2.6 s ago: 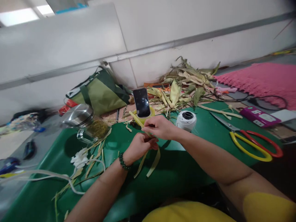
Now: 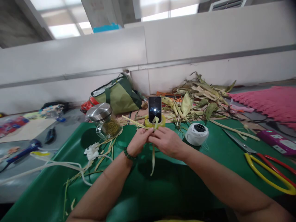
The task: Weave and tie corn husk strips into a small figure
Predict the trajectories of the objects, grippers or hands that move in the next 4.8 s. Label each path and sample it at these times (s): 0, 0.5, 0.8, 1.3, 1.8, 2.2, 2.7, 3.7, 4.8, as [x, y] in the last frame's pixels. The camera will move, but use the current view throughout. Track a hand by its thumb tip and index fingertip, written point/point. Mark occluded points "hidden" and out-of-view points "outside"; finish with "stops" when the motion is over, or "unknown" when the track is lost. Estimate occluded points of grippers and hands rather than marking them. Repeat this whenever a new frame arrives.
left hand: [156, 129]/[152, 136] [163, 135]/[161, 137] [156, 133]/[158, 131] [160, 134]/[161, 125] [158, 132]/[158, 124] [154, 127]/[157, 124] [160, 133]/[162, 132] [148, 131]/[150, 132] [157, 129]/[150, 143]
right hand: [152, 138]/[152, 138] [156, 135]/[156, 139] [159, 131]/[158, 134] [157, 131]/[157, 133] [158, 130]/[158, 133] [158, 129]/[155, 129] [155, 133]/[155, 135] [161, 133]/[154, 133] [165, 121]/[165, 126]

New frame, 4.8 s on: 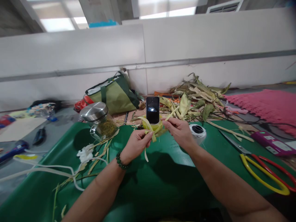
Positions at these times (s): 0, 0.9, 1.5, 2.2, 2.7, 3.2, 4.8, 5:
woven corn husk strip figure: [153, 131] [152, 134] [151, 135] [153, 138] [153, 140] [155, 139] stops
left hand: [155, 131]/[148, 145] [153, 135]/[148, 145] [151, 139]/[150, 145] [155, 142]/[151, 148] [154, 147]/[151, 153] [161, 145]/[154, 152] [160, 138]/[152, 149] [158, 141]/[152, 149]
right hand: [163, 122]/[163, 128] [158, 133]/[164, 141] [155, 137]/[154, 138] [155, 138]/[159, 143] [153, 142]/[153, 142] [158, 140]/[158, 140] [158, 135]/[163, 140] [158, 139]/[161, 143]

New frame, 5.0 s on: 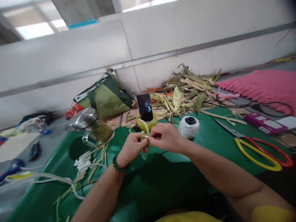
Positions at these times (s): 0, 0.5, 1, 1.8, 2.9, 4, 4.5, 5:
woven corn husk strip figure: [146, 136] [146, 137] [151, 147] [155, 140] [154, 125] [144, 132] [142, 129] [149, 135]
left hand: [152, 140]/[146, 149] [151, 144]/[151, 149] [161, 144]/[159, 152] [157, 135]/[163, 148] [153, 139]/[150, 131] [151, 135]/[148, 135] [145, 130]/[143, 128] [156, 141]/[159, 141]
right hand: [151, 137]/[155, 141] [146, 136]/[145, 136] [145, 136]/[140, 134] [156, 113]/[159, 119] [152, 126]/[156, 127] [146, 135]/[151, 140] [154, 135]/[160, 138] [149, 135]/[150, 139]

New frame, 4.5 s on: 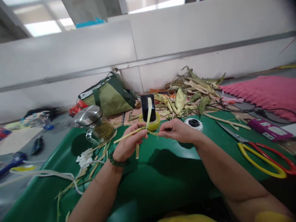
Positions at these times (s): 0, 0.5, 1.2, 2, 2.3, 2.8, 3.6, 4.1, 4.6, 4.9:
woven corn husk strip figure: [146, 128] [153, 135] [156, 138] [153, 134] [153, 135] [152, 132] [148, 132] [153, 135] [152, 134] [152, 136]
left hand: [149, 130]/[147, 128] [160, 141]/[162, 141] [166, 148]/[163, 152] [155, 132]/[156, 139] [159, 137]/[157, 140] [155, 134]/[155, 135] [152, 131]/[151, 133] [158, 138]/[156, 139] [153, 130]/[156, 137] [159, 142]/[156, 144]
right hand: [158, 135]/[163, 139] [153, 135]/[153, 139] [151, 130]/[152, 134] [152, 125]/[161, 133] [151, 127]/[161, 137] [150, 139]/[158, 141] [152, 138]/[162, 147] [152, 128]/[157, 133] [152, 125]/[160, 136] [149, 139]/[150, 136]

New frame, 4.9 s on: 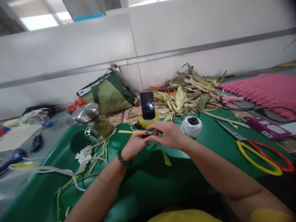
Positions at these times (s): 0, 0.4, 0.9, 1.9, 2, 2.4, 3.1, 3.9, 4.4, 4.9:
woven corn husk strip figure: [151, 134] [149, 140] [153, 135] [151, 132] [151, 131] [148, 132] [146, 129] [148, 127] [151, 132] [152, 130]
left hand: [158, 139]/[155, 141] [158, 144]/[152, 146] [162, 142]/[160, 145] [160, 137]/[156, 142] [156, 130]/[154, 136] [156, 136]/[154, 137] [151, 126]/[149, 134] [151, 131]/[146, 116] [152, 135]/[146, 115] [152, 135]/[149, 116]
right hand: [147, 136]/[148, 134] [147, 138]/[149, 142] [151, 132]/[155, 136] [150, 127]/[151, 131] [155, 120]/[152, 123] [153, 134]/[160, 138] [150, 132]/[156, 135] [148, 135]/[149, 128] [149, 138]/[152, 135] [152, 136]/[154, 133]

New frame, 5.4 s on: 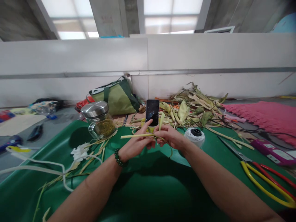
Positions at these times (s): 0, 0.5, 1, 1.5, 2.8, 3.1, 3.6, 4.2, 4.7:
woven corn husk strip figure: [156, 135] [157, 131] [157, 131] [156, 132] [155, 131] [155, 131] [155, 131] [153, 133] [153, 140]
left hand: [156, 138]/[155, 121] [156, 138]/[154, 122] [154, 138]/[154, 122] [157, 137]/[156, 121] [162, 138]/[159, 138] [162, 137]/[157, 140] [157, 131]/[156, 137] [157, 139]/[155, 143] [160, 150]/[158, 154]
right hand: [154, 135]/[155, 135] [155, 136]/[157, 134] [158, 132]/[158, 132] [156, 137]/[156, 134] [154, 128]/[159, 133] [156, 126]/[159, 131] [159, 120]/[162, 133] [154, 133]/[159, 138] [150, 140]/[152, 145]

